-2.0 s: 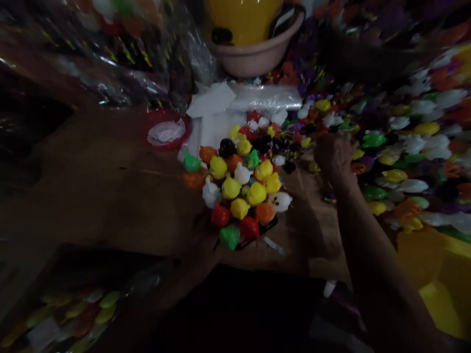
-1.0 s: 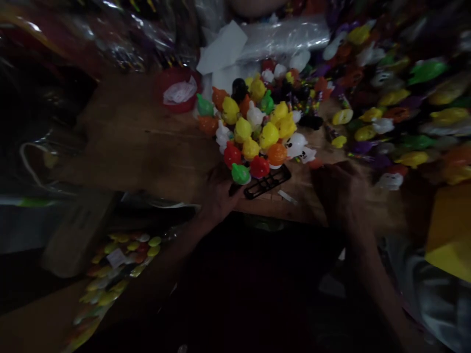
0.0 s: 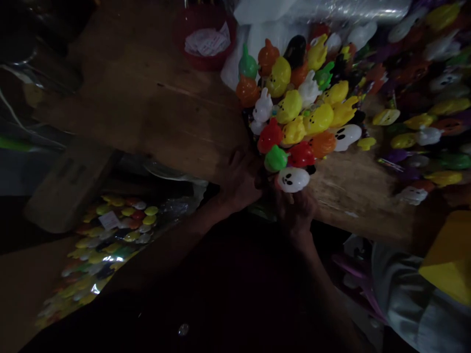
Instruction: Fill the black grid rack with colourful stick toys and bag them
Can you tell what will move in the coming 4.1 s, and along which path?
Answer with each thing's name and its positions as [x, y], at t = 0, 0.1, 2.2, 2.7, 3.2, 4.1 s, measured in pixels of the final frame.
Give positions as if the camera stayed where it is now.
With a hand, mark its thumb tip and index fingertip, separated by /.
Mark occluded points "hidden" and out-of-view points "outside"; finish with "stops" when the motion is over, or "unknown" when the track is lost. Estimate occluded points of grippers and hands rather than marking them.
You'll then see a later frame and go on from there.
white ghost stick toy: [293, 179] [284, 187] [288, 183] stops
black grid rack with colourful stick toys: [291, 116] [290, 118] hidden [296, 134] stops
right hand: [275, 188]/[275, 188] [274, 187]/[272, 191] [388, 64]/[399, 54] [415, 160]/[402, 156] [466, 144]/[443, 142] [465, 123]/[456, 129]

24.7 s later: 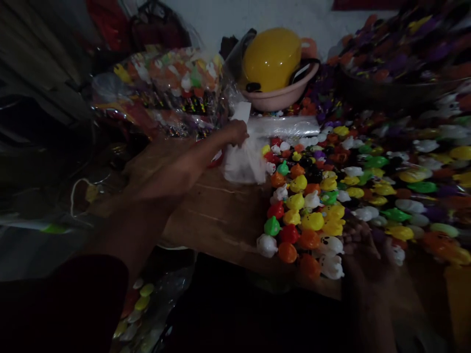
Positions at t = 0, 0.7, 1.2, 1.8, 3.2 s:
clear plastic bag: [254, 139] [255, 136] [294, 129] [377, 94] [330, 155]
left hand: [246, 139]/[244, 140] [240, 94]/[239, 108] [272, 79]/[251, 113] unknown
right hand: [390, 236]/[364, 226] [420, 219]/[412, 207] unknown

